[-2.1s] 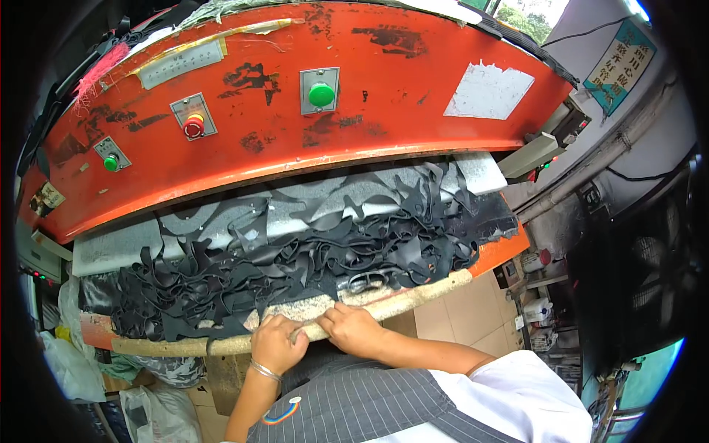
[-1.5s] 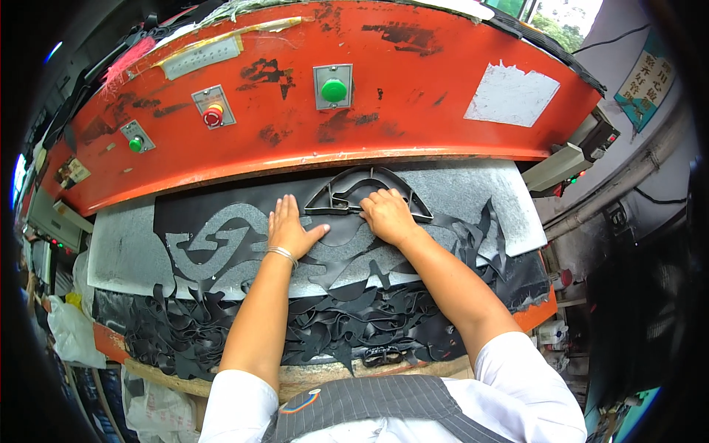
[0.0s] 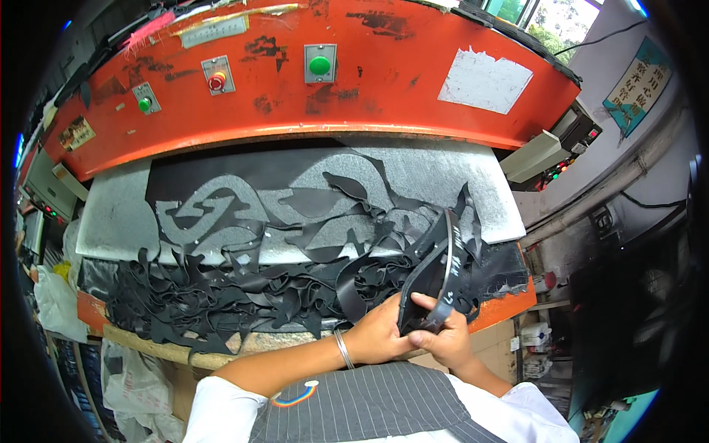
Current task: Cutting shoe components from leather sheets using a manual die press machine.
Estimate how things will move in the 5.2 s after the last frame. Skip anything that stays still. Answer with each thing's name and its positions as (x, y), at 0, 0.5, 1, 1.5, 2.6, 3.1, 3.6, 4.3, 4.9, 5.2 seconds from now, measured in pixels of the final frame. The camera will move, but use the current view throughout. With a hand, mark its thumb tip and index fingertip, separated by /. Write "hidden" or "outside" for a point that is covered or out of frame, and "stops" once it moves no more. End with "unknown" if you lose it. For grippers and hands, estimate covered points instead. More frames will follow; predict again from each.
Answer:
large curved triangular cutting die: (439, 271) (457, 277) (539, 267) (427, 268) (457, 277) hidden hidden (254, 323) (249, 302) (249, 302)
small labelled cutting die: hidden hidden hidden hidden hidden hidden hidden (357, 339) (323, 200) (325, 200)
stack of curved black leather cutouts: (413, 290) (404, 265) (374, 251) (373, 277) (151, 388) outside outside hidden hidden hidden
sliding press table with white cutting board: (299, 238) (299, 238) (299, 238) (299, 238) (299, 238) (299, 238) (299, 238) (299, 238) (299, 238) (243, 238)
left hand: (428, 342)/(426, 300) (391, 276)/(397, 279) (359, 264)/(354, 258) (380, 289)/(372, 282) (147, 403)/(143, 395) outside outside (225, 359)/(199, 331) (222, 318)/(207, 290) (219, 316)/(205, 289)
right hand: (410, 337)/(412, 303) (451, 325)/(438, 309) (515, 305)/(509, 297) (417, 301)/(432, 284) (431, 312)/(453, 265) (405, 288)/(399, 258) (307, 317)/(286, 298) (341, 355)/(326, 337) (312, 210)/(309, 183) (320, 211)/(319, 183)

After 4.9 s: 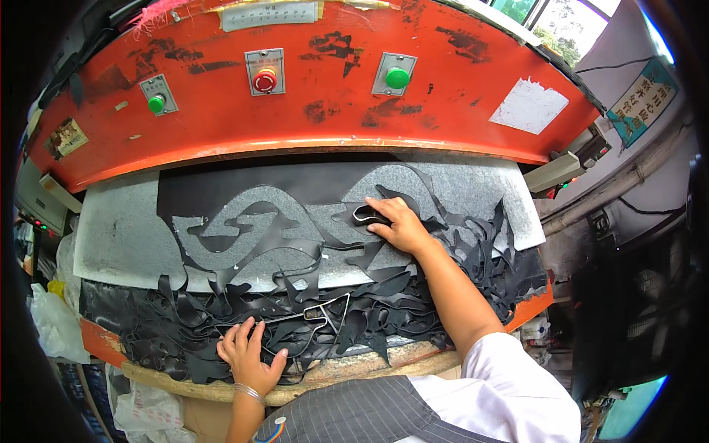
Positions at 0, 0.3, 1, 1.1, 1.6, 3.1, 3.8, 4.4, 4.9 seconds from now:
small labelled cutting die: (371, 215) (370, 213) hidden hidden hidden (427, 354) stops
sliding press table with white cutting board: (310, 266) (307, 270) (285, 329) (285, 329) (266, 310) (302, 273) stops
left hand: (285, 356)/(261, 328) (280, 354)/(259, 326) (144, 264)/(142, 275) (194, 343)/(188, 350) (253, 404)/(247, 397) (221, 279)/(214, 280) (292, 260)/(275, 233) (275, 245)/(272, 238) (265, 308)/(265, 304)
right hand: (373, 230)/(369, 201) (380, 230)/(378, 200) (425, 217)/(437, 203) (421, 257)/(431, 242) (369, 255)/(380, 233) (458, 211)/(466, 211) (302, 241)/(301, 211) (324, 234)/(329, 211) (349, 262)/(358, 233)

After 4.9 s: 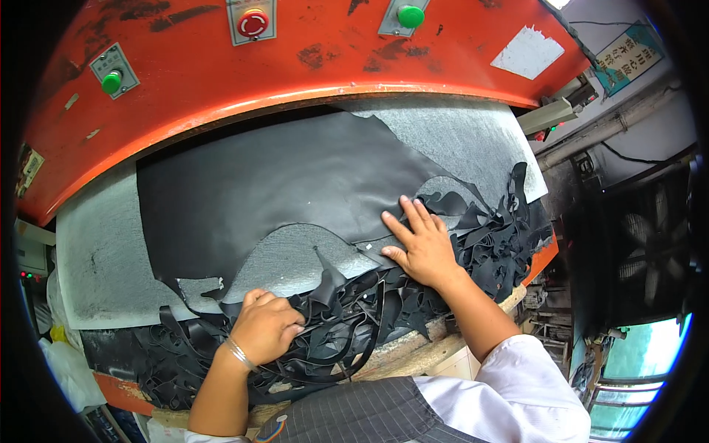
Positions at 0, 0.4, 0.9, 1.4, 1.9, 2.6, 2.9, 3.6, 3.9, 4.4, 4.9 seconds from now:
large curved triangular cutting die: (330, 336) (330, 336) (330, 336) (324, 350) (251, 305) (203, 247) (203, 247) (227, 262) (216, 262) (190, 247) (197, 241)
black leather sheet: (288, 190) (309, 179) (284, 177) (284, 177) (284, 177) (284, 177) (284, 177) (240, 192) (207, 197) stops
left hand: (301, 330)/(300, 325) (315, 229)/(309, 201) (327, 228)/(331, 196) (244, 303)/(240, 272) (178, 310)/(168, 287) (153, 277)/(147, 260) (141, 233)/(129, 212) (160, 192)/(136, 166) (135, 217)/(128, 196) (148, 263)/(130, 234) (152, 258)/(132, 224)
right hand: (381, 253)/(385, 217) (407, 256)/(416, 221) (430, 325)/(424, 311) (359, 397)/(342, 372) (282, 416)/(259, 357) (219, 293)/(201, 250) (223, 291)/(208, 264) (237, 301)/(231, 301) (232, 302)/(219, 297) (231, 276)/(215, 239) (242, 266)/(248, 236)

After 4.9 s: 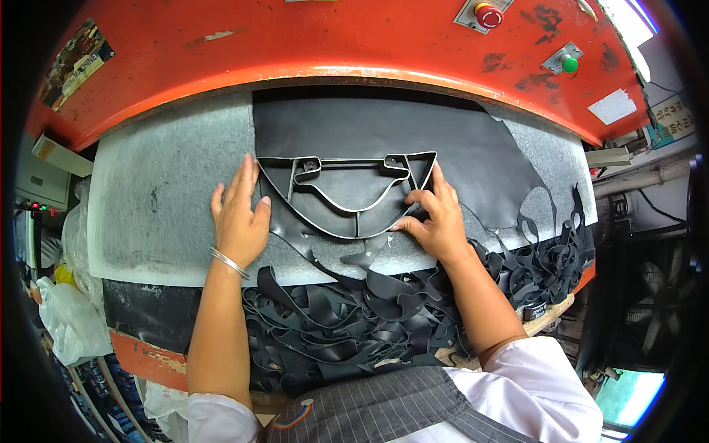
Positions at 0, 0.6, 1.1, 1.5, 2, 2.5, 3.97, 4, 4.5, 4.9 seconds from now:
large curved triangular cutting die: (349, 192) (359, 206) (407, 321) (407, 321) (407, 321) (362, 203) (421, 150) (421, 149) (416, 149) (443, 185)
sliding press table with white cutting board: (349, 255) (364, 264) (376, 286) (376, 286) (374, 265) (374, 254) stops
left hand: (261, 203)/(245, 156) (261, 213)/(242, 166) (454, 309)/(425, 319) (370, 423)/(359, 421) (364, 415)/(358, 413) (308, 262)/(305, 236) (320, 189)/(314, 184) (319, 189)/(313, 184) (317, 189)/(313, 186) (338, 191)/(329, 177)
right hand: (390, 228)/(407, 198) (394, 238)/(409, 202) (646, 193)/(648, 182) (439, 405)/(441, 390) (422, 404)/(418, 395) (290, 220)/(288, 213) (458, 192)/(467, 153) (458, 192)/(467, 154) (458, 195)/(468, 158) (588, 162)/(595, 145)

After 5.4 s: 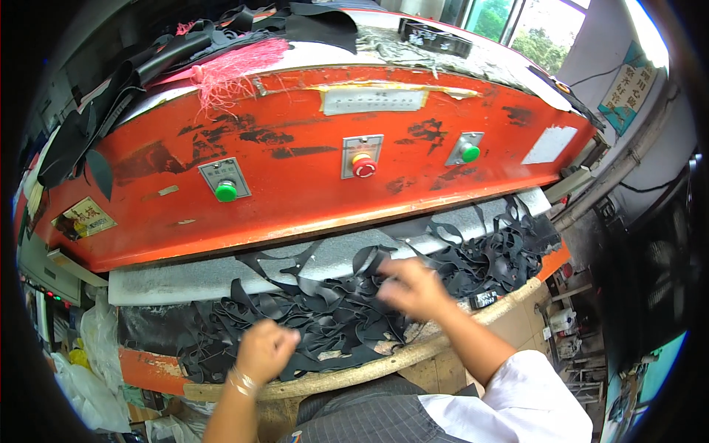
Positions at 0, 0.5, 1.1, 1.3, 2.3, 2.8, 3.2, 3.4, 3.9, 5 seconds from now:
large curved triangular cutting die: hidden hidden (341, 191) (339, 192) (422, 195) (439, 202) (442, 203) (441, 203) (424, 197) (416, 200)
sliding press table with white cutting board: (338, 293) (346, 280) (387, 251) stops
left hand: (295, 336)/(289, 338) (313, 376)/(308, 373) (267, 219)/(261, 202) (270, 204)/(261, 195) (406, 237)/(394, 219) (412, 245)/(410, 237) (417, 241)/(411, 233) (420, 239)/(413, 233) (423, 247)/(421, 241) (418, 242)/(415, 239)
right hand: (386, 294)/(387, 269) (344, 377)/(336, 364) (311, 206)/(306, 189) (308, 197)/(307, 196) (423, 177)/(424, 176) (447, 187)/(447, 178) (454, 190)/(459, 179) (459, 192)/(462, 186) (432, 179)/(426, 174) (429, 180)/(425, 175)

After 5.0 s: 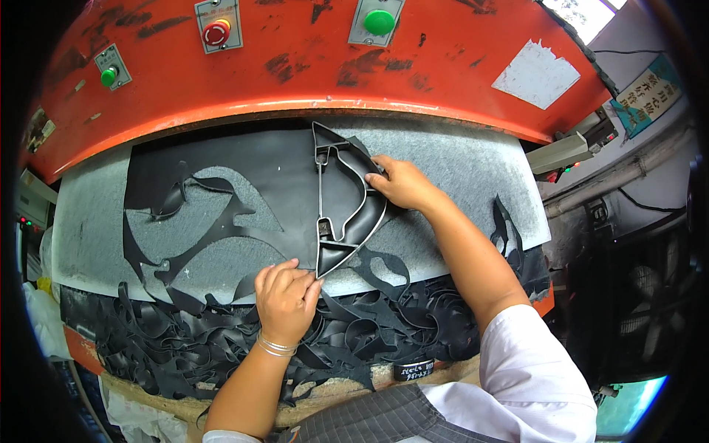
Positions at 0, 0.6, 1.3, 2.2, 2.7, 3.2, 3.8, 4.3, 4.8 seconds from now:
large curved triangular cutting die: (346, 199) (312, 313) (245, 380) (231, 364) stops
medium rounded cutting die with crossbar: hidden hidden hidden outside outside (318, 27) (347, 221) (343, 218) (338, 228)
curved black leather cutouts: hidden (359, 316) (220, 359) hidden (170, 379) (181, 380) (177, 378) (175, 381) (162, 394)
left hand: (319, 282)/(311, 279) (290, 322)/(307, 271) (257, 388)/(221, 367) unknown
right hand: (372, 173)/(372, 160) (354, 280)/(343, 253) (243, 380)/(238, 358) (181, 348)/(180, 333) outside outside (377, 249)/(369, 234) (363, 243)/(355, 216) (345, 200)/(340, 197)

